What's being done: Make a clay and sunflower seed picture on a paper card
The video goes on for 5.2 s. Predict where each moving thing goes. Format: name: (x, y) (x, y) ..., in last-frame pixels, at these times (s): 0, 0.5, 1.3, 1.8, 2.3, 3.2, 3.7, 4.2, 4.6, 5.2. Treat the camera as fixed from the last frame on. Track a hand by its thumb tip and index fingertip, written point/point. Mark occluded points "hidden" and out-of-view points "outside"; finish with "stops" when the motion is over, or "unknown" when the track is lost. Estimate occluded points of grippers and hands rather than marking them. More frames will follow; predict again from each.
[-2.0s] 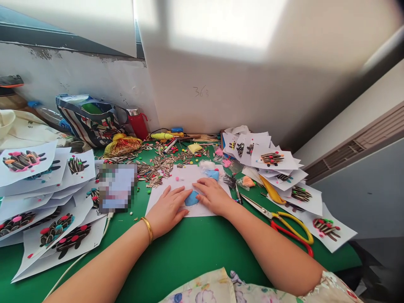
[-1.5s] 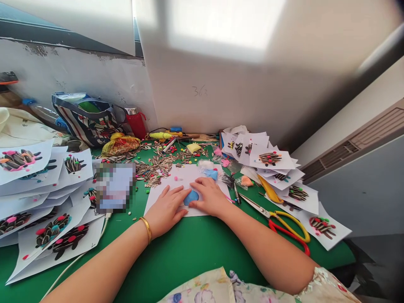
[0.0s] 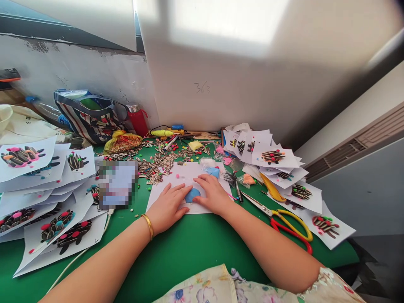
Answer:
small plastic bag of black clay: (230, 178) (230, 178) (229, 177) (203, 183) (191, 190) (192, 194) (194, 195) (192, 198) (192, 197) (191, 200)
left hand: (186, 208)/(193, 189) (186, 208)/(193, 189) (193, 209)/(199, 192) (190, 187)/(190, 181) (191, 185)/(190, 191) (189, 197)/(188, 191) (191, 199)/(194, 192) (192, 201)/(189, 199) (189, 198)/(189, 199) (191, 201)/(188, 204)
right hand: (194, 198)/(194, 179) (198, 194)/(195, 182) (226, 180)/(228, 170) (207, 185)/(202, 179) (194, 192)/(196, 191) (196, 198)/(192, 195) (195, 199)/(194, 198) (198, 200)/(193, 200) (199, 199)/(193, 199) (195, 202)/(196, 204)

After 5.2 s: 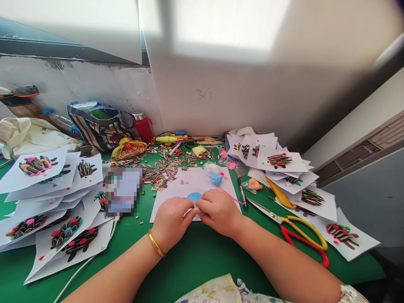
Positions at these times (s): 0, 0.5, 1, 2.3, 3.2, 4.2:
left hand: (196, 208)/(193, 211) (194, 207)/(192, 210) (196, 208)/(193, 211) (195, 206)/(195, 208) (192, 202)/(193, 204) (193, 199)/(191, 199)
right hand: (200, 208)/(201, 211) (200, 209)/(202, 212) (201, 209)/(204, 213) (201, 207)/(199, 207) (204, 204)/(202, 204) (219, 184)/(215, 177)

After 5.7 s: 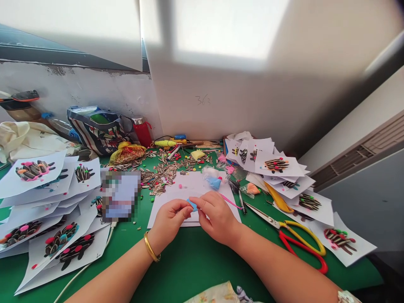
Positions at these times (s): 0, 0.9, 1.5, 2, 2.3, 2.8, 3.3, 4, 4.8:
left hand: (192, 207)/(192, 212) (193, 209)/(192, 212) (192, 209)/(192, 212) (191, 207)/(194, 210) (192, 209)/(196, 205) (193, 208)/(193, 209) (186, 200)/(190, 206) (197, 213)/(197, 219) (195, 212)/(193, 219)
right hand: (202, 211)/(189, 200) (201, 212)/(188, 202) (201, 212)/(188, 202) (199, 215)/(187, 202) (198, 214)/(188, 201) (196, 215)/(188, 202) (196, 213)/(191, 199) (195, 215)/(192, 213) (197, 212)/(194, 214)

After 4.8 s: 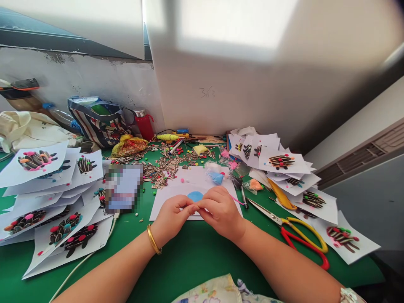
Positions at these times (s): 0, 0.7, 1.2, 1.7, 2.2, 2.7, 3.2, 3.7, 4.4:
left hand: (197, 206)/(194, 213) (196, 204)/(195, 209) (196, 203)/(195, 205) (197, 204)/(195, 206) (197, 204)/(196, 207) (196, 204)/(197, 203) stops
right hand: (199, 206)/(196, 208) (200, 204)/(198, 205) (200, 205)/(198, 203) (200, 204)/(198, 204) (201, 205)/(198, 206) (201, 204)/(195, 202) (202, 204)/(198, 202) (201, 205)/(194, 199) (201, 205)/(194, 199)

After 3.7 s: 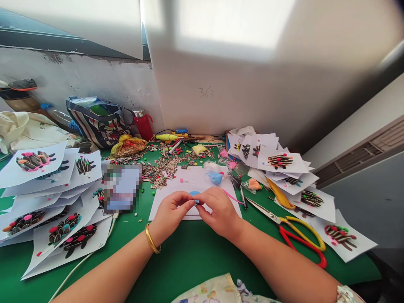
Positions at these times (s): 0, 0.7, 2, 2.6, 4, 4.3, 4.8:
tiny piece of black clay: (197, 202) (195, 202) (197, 201) (197, 201) (191, 196) (188, 197) hidden
left hand: (194, 202)/(195, 202) (193, 201)/(197, 202) (194, 201)/(196, 204) (193, 200)/(196, 203) (191, 199)/(192, 197) (188, 195)/(191, 200) (193, 200)/(191, 203)
right hand: (200, 205)/(193, 199) (200, 205)/(193, 199) (200, 203)/(193, 199) (201, 203)/(193, 199) (218, 192)/(217, 192) (218, 192)/(221, 195) (205, 203)/(192, 196)

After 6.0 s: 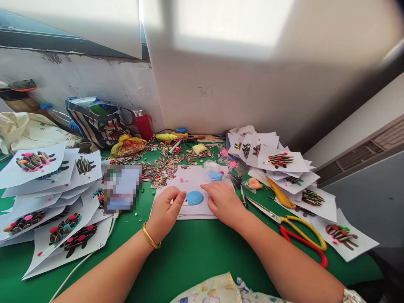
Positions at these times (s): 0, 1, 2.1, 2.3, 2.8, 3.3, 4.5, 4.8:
left hand: (185, 193)/(183, 203) (183, 190)/(184, 192) (180, 189)/(179, 191) (181, 190)/(182, 189) (181, 198)/(183, 198) (180, 196)/(182, 197) (188, 197)/(189, 196) (188, 199)/(189, 198)
right hand: (211, 197)/(200, 188) (211, 202)/(199, 187) (211, 203)/(199, 189) (211, 203)/(199, 189) (210, 204)/(199, 190) (210, 204)/(199, 190) (216, 194)/(210, 191) (209, 199)/(203, 198)

